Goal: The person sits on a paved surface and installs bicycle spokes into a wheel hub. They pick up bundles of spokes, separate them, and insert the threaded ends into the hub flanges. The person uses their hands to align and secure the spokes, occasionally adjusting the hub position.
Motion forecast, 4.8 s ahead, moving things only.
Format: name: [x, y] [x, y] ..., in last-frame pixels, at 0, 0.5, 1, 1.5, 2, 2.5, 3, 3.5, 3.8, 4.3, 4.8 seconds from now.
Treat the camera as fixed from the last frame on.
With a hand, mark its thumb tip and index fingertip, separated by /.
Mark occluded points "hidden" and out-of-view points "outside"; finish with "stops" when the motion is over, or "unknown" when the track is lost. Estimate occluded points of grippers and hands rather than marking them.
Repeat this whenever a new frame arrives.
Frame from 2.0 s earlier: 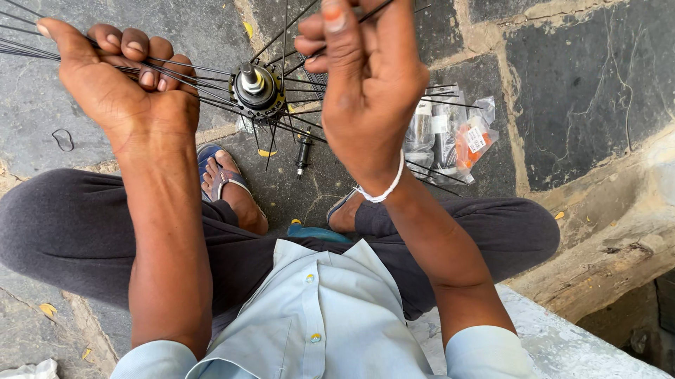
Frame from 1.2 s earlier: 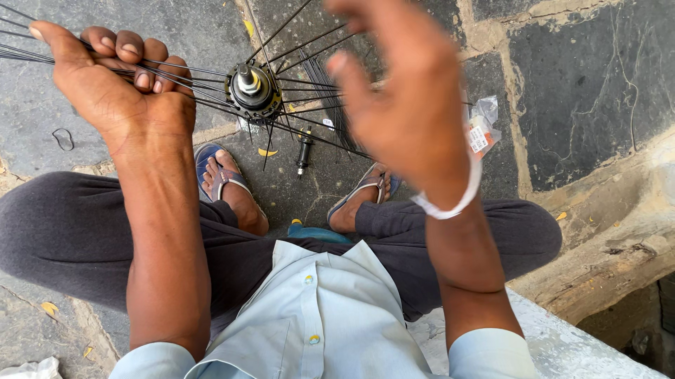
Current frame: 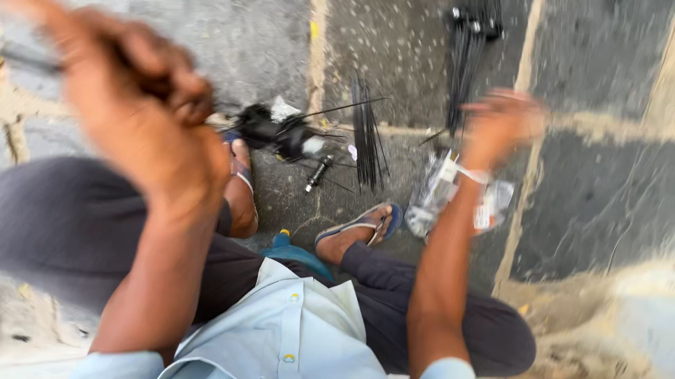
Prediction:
black wheel hub laced with spokes: [274, 131] [319, 207] [318, 183] [336, 208] [322, 213] [329, 181] [281, 159] [330, 322] [284, 199] [272, 202] [287, 182]
left hand: [47, 56]/[149, 96] [71, 42]/[175, 97] [93, 47]/[195, 96] [110, 47]/[203, 99] [80, 56]/[193, 110] [68, 54]/[188, 109] [28, 15]/[119, 89] unknown
right hand: [486, 104]/[487, 101] [371, 222]/[378, 189] [468, 239]/[451, 206] [486, 353]/[513, 349] [452, 306]/[482, 302] [370, 235]/[373, 231] [392, 143]/[400, 147] [452, 55]/[450, 24] [417, 102]/[411, 74] [560, 141]/[564, 111] [407, 131]/[419, 102]

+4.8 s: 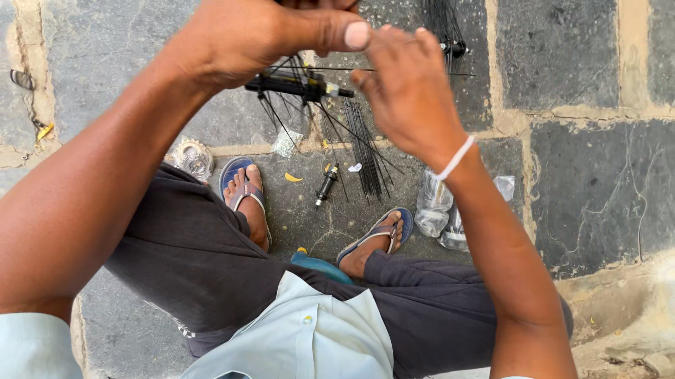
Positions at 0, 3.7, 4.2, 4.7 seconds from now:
black wheel hub laced with spokes: [292, 86] [310, 106] [320, 102] [307, 91]
left hand: [365, 37]/[346, 29] [359, 21]/[352, 43] [361, 26]/[337, 57] [365, 11]/[364, 24]
right hand: [374, 67]/[377, 44] [352, 118]/[349, 139] [328, 130]/[350, 111] [420, 149]/[402, 123]

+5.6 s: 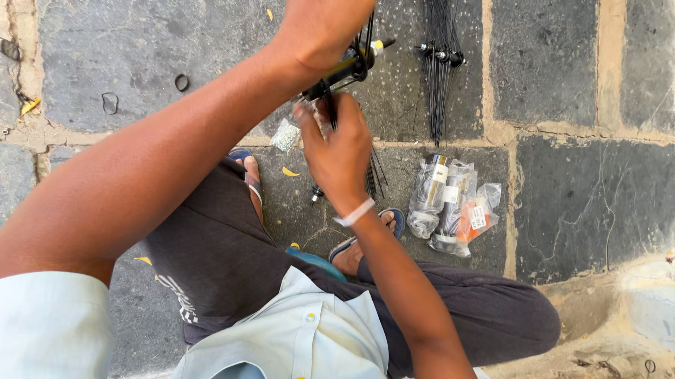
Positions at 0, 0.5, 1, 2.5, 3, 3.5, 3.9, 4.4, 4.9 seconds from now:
black wheel hub laced with spokes: [340, 69] [316, 101] [344, 85] hidden [340, 126] [339, 111] [317, 99] [348, 166] [484, 40]
right hand: [305, 110]/[322, 108] [338, 111]/[355, 106] [486, 112]/[491, 98] [410, 168]/[410, 147] [372, 151]/[400, 147] [372, 159]/[380, 163] [402, 172]/[399, 161] [389, 106]/[311, 132] [468, 156]/[487, 160]

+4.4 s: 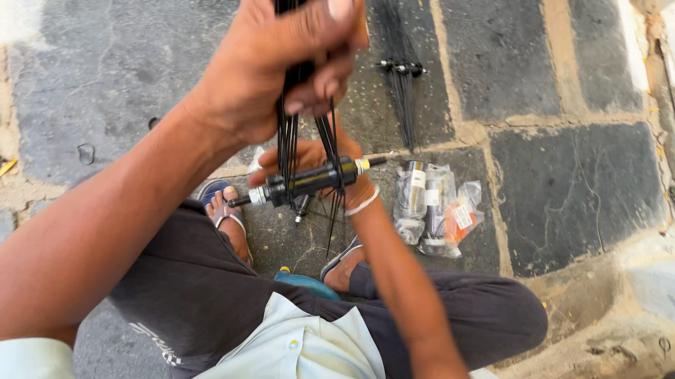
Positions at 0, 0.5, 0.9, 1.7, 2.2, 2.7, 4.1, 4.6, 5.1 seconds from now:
black wheel hub laced with spokes: [309, 181] [368, 59] [409, 122] outside outside [261, 7] stops
bare black wheel hub: [303, 208] [303, 208] [303, 208] [303, 208] [303, 208] [308, 181] outside [252, 38] [246, 58]
bunch of loose black spokes: [335, 160] [335, 160] [335, 160] [335, 160] [335, 160] [335, 160] [342, 168] [326, 159] [473, 33]
right hand: [341, 122]/[273, 154] [423, 160]/[442, 162] [574, 159]/[616, 140] [393, 32]/[403, 30] [344, 117]/[358, 110] [306, 186]/[319, 188] [342, 158]/[347, 160] [324, 155]/[326, 158] [466, 7]/[477, 6]

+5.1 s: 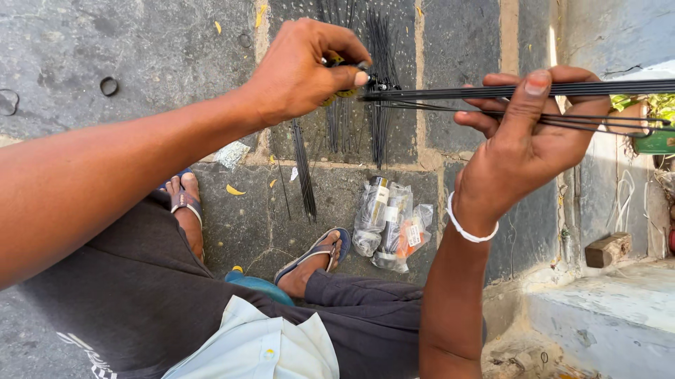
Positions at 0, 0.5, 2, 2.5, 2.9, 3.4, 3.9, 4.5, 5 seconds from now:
bare black wheel hub: [343, 80] [352, 79] [360, 93] [363, 84] [362, 84] [358, 77] [359, 82] [365, 81] [366, 91]
bunch of loose black spokes: [517, 93] [506, 95] [489, 60] [505, 51] [504, 55] [520, 69] [505, 60] [488, 85] [481, 68]
left hand: [362, 75]/[361, 62] [373, 83]/[371, 68] [379, 96]/[381, 81] [383, 88]/[385, 73] [382, 89]/[383, 75] [381, 82]/[385, 68] [385, 86]/[388, 73] [383, 91]/[385, 75] [385, 91]/[392, 77]
right hand: [539, 75]/[543, 74] [520, 81]/[529, 80] [497, 45]/[499, 42] [553, 35]/[524, 25] [537, 39]/[524, 29] [597, 69]/[560, 47] [555, 42]/[533, 28] [512, 34]/[502, 21] [477, 58]/[467, 59]

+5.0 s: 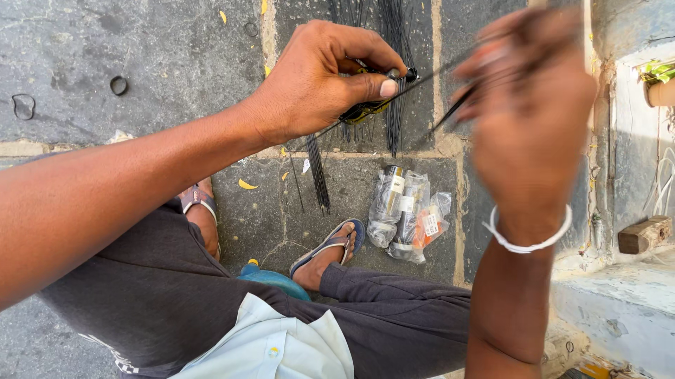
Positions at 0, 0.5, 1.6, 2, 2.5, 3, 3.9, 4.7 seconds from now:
bunch of loose black spokes: [501, 63] [505, 49] [513, 41] [492, 40] [550, 54] [510, 56] [494, 32] [490, 25]
left hand: [393, 89]/[401, 74] [397, 100]/[403, 84] [395, 104]/[397, 90] [399, 99]/[401, 87] [390, 81]/[384, 64] [400, 86]/[398, 69] [392, 83]/[394, 66] [388, 71]/[399, 61]
right hand: [496, 52]/[484, 53] outside/[523, 9] [568, 1]/[513, 6] [494, 8]/[473, 40] [654, 41]/[600, 18] [557, 7]/[507, 6] outside outside

